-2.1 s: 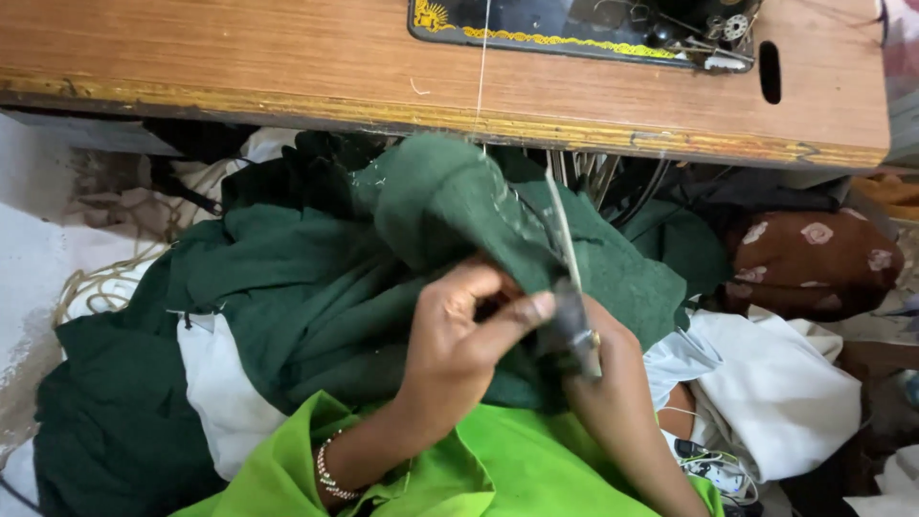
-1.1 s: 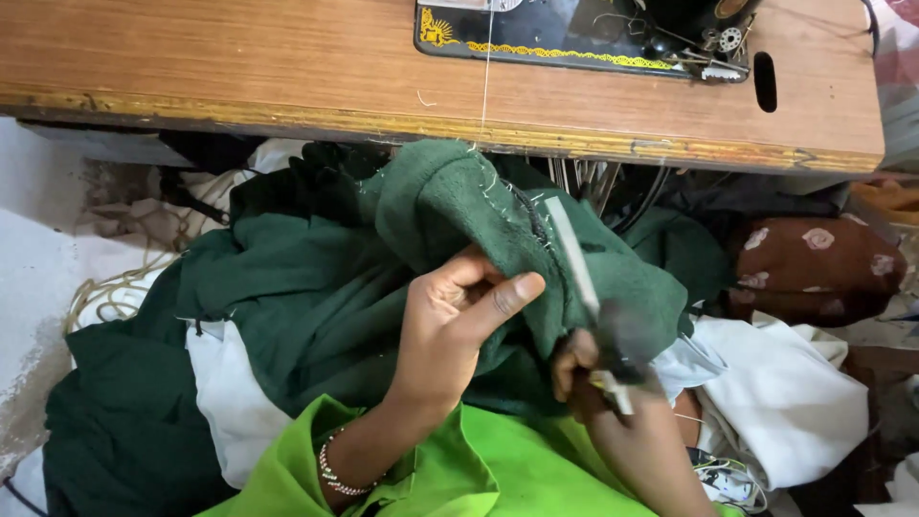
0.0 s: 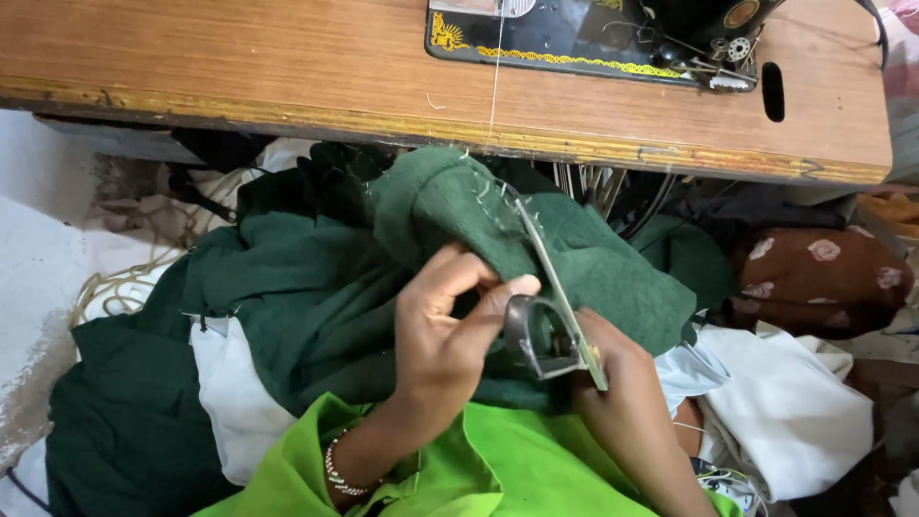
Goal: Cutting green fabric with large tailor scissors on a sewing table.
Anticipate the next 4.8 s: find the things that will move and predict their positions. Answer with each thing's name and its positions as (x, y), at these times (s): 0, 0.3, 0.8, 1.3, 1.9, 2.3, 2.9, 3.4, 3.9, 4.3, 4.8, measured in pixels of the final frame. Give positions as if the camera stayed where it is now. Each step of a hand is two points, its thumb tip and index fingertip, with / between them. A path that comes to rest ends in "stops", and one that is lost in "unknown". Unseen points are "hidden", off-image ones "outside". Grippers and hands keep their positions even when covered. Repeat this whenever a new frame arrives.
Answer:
large black-handled tailor scissors: (574, 336) (601, 296) (582, 353) (576, 317) (632, 319) (581, 359) (569, 336) (573, 346) (640, 327) (575, 372) (605, 376)
left hand: (526, 286)/(505, 316) (542, 298)/(535, 314) (543, 296)/(534, 310) (545, 318)/(537, 325) (512, 269)/(524, 256) (512, 275)/(521, 268) (502, 285)/(506, 253) (498, 314)/(504, 303) (494, 280)/(507, 266) (483, 279)/(505, 265) (518, 318)/(533, 278)
right hand: (587, 378)/(566, 358) (583, 363)/(561, 359) (596, 384)/(586, 379) (591, 368)/(578, 360) (591, 351)/(576, 359) (571, 373)/(570, 371) (568, 362)/(563, 367) (570, 362)/(570, 371) (602, 335)/(592, 348) (569, 360)/(579, 360) (576, 359)/(570, 372)

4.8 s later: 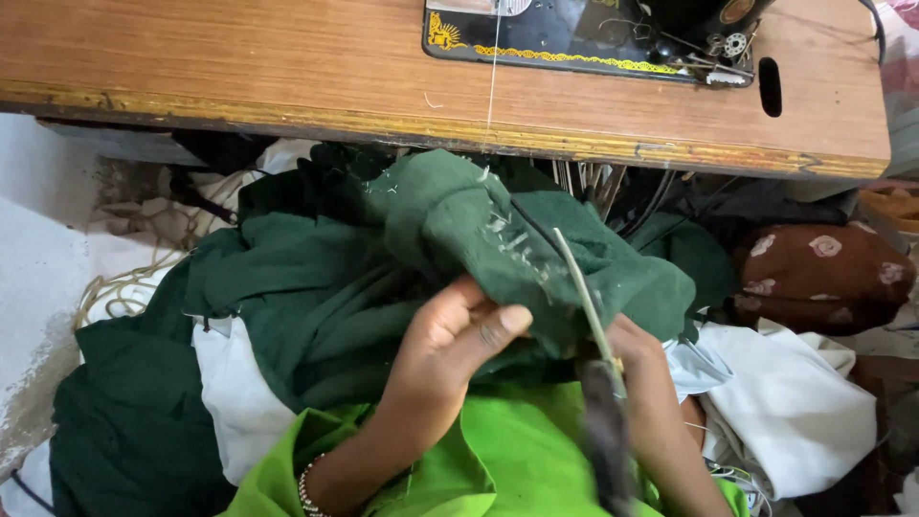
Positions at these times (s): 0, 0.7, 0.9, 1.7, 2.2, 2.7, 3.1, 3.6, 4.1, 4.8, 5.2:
large black-handled tailor scissors: (607, 371) (591, 358) (708, 340) (654, 244) (686, 139) (619, 377) (604, 384) (609, 370) (631, 279) (655, 279) (639, 291)
dark green fabric garment: (419, 266) (416, 260) (402, 260) (424, 260) (433, 251) (440, 263) (442, 270) (444, 269) (440, 269) (443, 266) (451, 269)
left hand: (519, 311)/(533, 272) (466, 272)/(483, 267) (475, 254)/(488, 236) (554, 320)/(511, 300) (521, 265)/(515, 287) (574, 296)/(568, 306) (571, 308)/(576, 306) (571, 304)/(573, 308) (561, 310)/(537, 302) (574, 316)/(573, 298) (573, 336)/(581, 312)
right hand: (578, 354)/(572, 367) (566, 355)/(565, 367) (617, 313)/(587, 311) (593, 269)/(605, 273) (618, 193)/(608, 196) (621, 402)/(601, 389) (612, 422)/(590, 391) (604, 397)/(576, 371) (572, 304)/(575, 297) (588, 304)/(587, 299) (589, 325)/(589, 333)

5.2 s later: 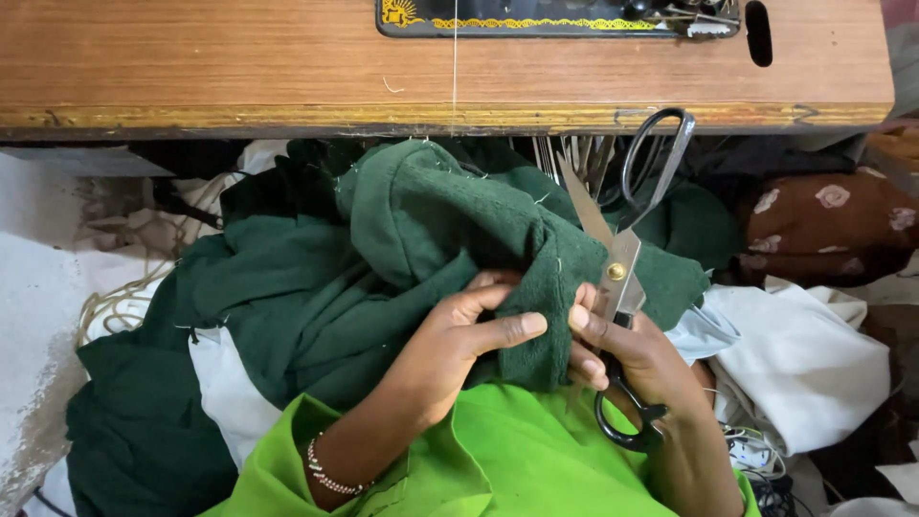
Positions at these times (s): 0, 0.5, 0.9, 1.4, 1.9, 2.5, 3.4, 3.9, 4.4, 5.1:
large black-handled tailor scissors: (619, 271) (615, 256) (670, 356) (549, 365) (581, 349) (580, 352) (563, 353) (567, 310) (642, 277) (664, 260)
dark green fabric garment: (419, 266) (423, 267) (416, 261) (414, 269) (408, 269) (406, 269) (404, 262) (400, 264) (404, 264) (410, 267)
left hand: (548, 326)/(558, 299) (541, 309)/(557, 289) (501, 285)/(522, 257) (500, 294)/(522, 269) (506, 291)/(528, 262) (511, 288)/(531, 262) (499, 278)/(516, 255) (513, 299)/(532, 280) (530, 300)/(530, 274) (544, 310)/(561, 291)
right hand: (569, 311)/(570, 318) (552, 302)/(552, 332) (602, 377)/(586, 368) (527, 406)/(530, 388) (562, 390)/(536, 410) (560, 392)/(536, 413) (524, 378)/(526, 398) (524, 343)/(524, 378) (554, 300)/(554, 287) (579, 289)/(582, 299)

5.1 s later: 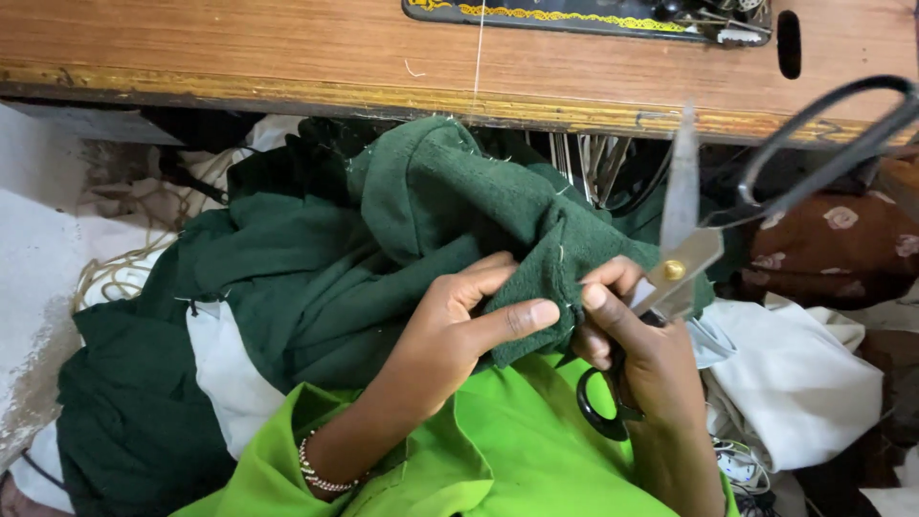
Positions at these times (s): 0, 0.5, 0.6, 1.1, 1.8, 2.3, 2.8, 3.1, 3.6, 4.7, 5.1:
large black-handled tailor scissors: (676, 269) (636, 409) (596, 377) (583, 380) (595, 373) (621, 395) (594, 364) (585, 360) (642, 365) (598, 331) (623, 382)
dark green fabric garment: (419, 256) (420, 262) (418, 260) (421, 260) (419, 264) (417, 260) (417, 263) (415, 257) (413, 257) (407, 261) (400, 266)
left hand: (554, 309)/(570, 292) (567, 306)/(550, 297) (564, 310)/(560, 303) (563, 322)/(536, 335) (583, 353)/(569, 359) (563, 316)/(545, 303) (568, 322)/(556, 326) (545, 300)/(538, 311) (551, 295)/(536, 298) (558, 339)/(539, 341) (545, 331)/(547, 321)
right hand: (588, 291)/(590, 301) (616, 377)/(606, 359) (594, 382)/(577, 365) (580, 358)/(579, 368) (573, 348)/(567, 328) (602, 351)/(596, 341) (573, 338)/(574, 355) (573, 324)/(573, 333) (599, 334)/(594, 364) (578, 315)/(567, 310) (602, 337)/(600, 365)

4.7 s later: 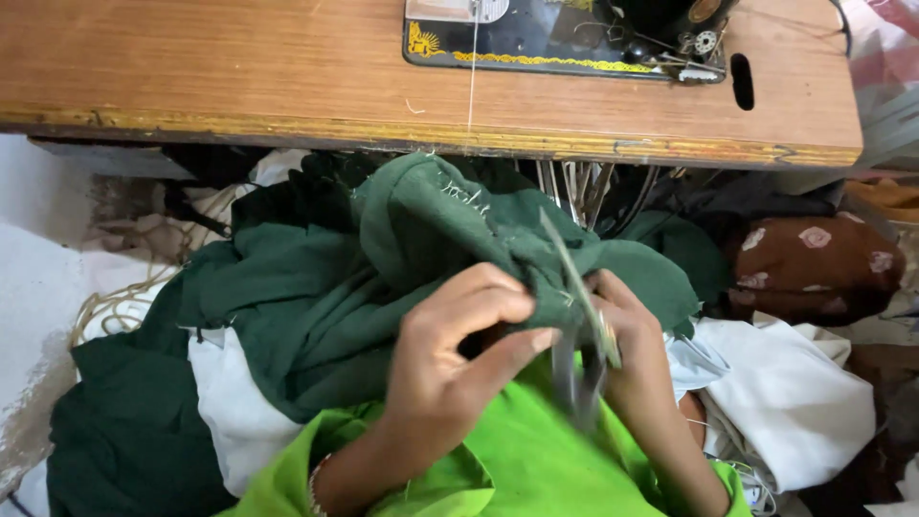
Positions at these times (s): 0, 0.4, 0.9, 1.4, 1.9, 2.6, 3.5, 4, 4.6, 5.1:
large black-handled tailor scissors: (593, 337) (618, 381) (598, 358) (612, 353) (598, 368) (596, 360) (600, 352) (647, 367) (620, 379) (635, 371)
left hand: (557, 329)/(539, 334) (544, 323)/(546, 317) (542, 329)/(548, 322) (534, 321)/(543, 297) (560, 327)/(570, 315) (555, 333)/(563, 305) (546, 328)/(557, 302) (555, 327)/(556, 293) (557, 332)/(565, 297) (572, 360)/(592, 323)
right hand: (574, 324)/(563, 319) (597, 338)/(597, 367) (573, 343)/(575, 362) (578, 345)/(581, 363) (582, 337)/(587, 360) (590, 341)/(577, 340) (568, 331)/(577, 339) (608, 344)/(601, 376) (600, 371)/(590, 375) (604, 362)/(605, 381)

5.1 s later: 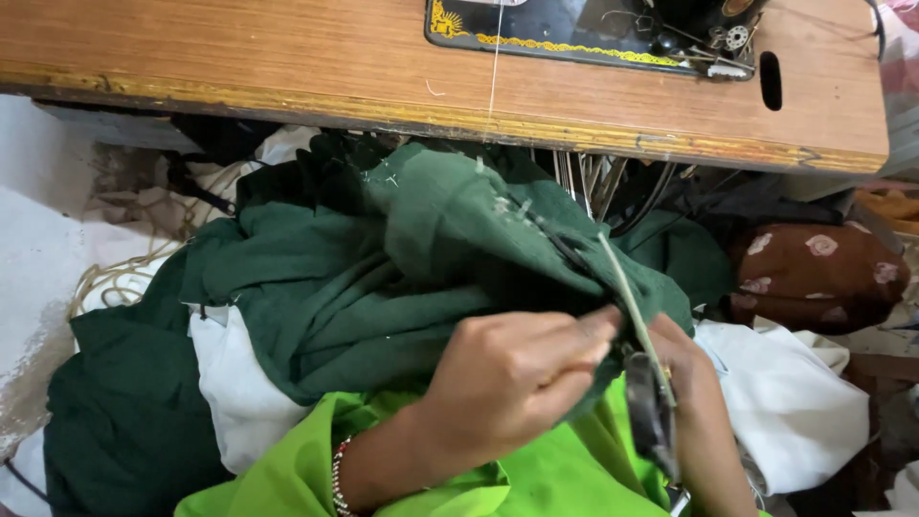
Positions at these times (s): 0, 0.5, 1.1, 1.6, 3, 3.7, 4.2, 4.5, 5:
large black-handled tailor scissors: (650, 368) (667, 354) (694, 296) (779, 340) (680, 375) (594, 265) (672, 227) (612, 248) (774, 253)
dark green fabric garment: (424, 266) (421, 265) (426, 261) (429, 262) (436, 270) (439, 230) (425, 233) (434, 215) (456, 228)
left hand: (595, 354)/(618, 317) (580, 328)/(606, 294) (586, 306)/(583, 299) (588, 310)/(590, 292) (585, 304)/(592, 280) (365, 114)/(369, 110) (498, 304)/(468, 275) (483, 233)/(480, 236) (461, 194)/(441, 227)
right hand: (618, 357)/(618, 377) (636, 322)/(617, 346) (612, 306)/(615, 305) (688, 320)/(666, 312) (649, 359)/(631, 389) (572, 292)/(558, 253) (612, 263)/(610, 227) (605, 272)/(618, 223) (718, 265)/(696, 251)

